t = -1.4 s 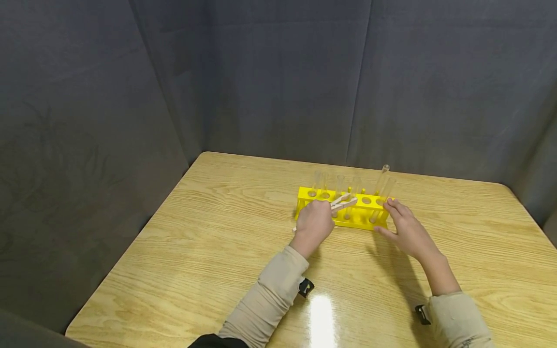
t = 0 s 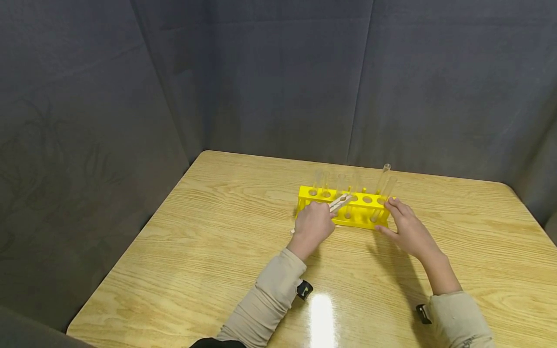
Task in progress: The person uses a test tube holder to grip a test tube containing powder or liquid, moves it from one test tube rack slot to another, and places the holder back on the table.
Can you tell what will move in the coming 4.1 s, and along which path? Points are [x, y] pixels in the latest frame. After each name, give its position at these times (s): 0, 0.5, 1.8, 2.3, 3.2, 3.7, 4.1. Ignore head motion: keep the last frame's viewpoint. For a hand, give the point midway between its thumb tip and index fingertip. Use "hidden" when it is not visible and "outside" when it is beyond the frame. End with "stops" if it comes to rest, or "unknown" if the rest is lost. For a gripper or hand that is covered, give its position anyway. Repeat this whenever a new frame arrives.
wooden test tube holder clamp: [326, 212] [325, 211] [323, 213] [321, 214] [318, 217] [317, 218] hidden
left hand: [328, 216] [328, 215] [324, 216] [321, 215] [318, 215] [316, 213] unknown

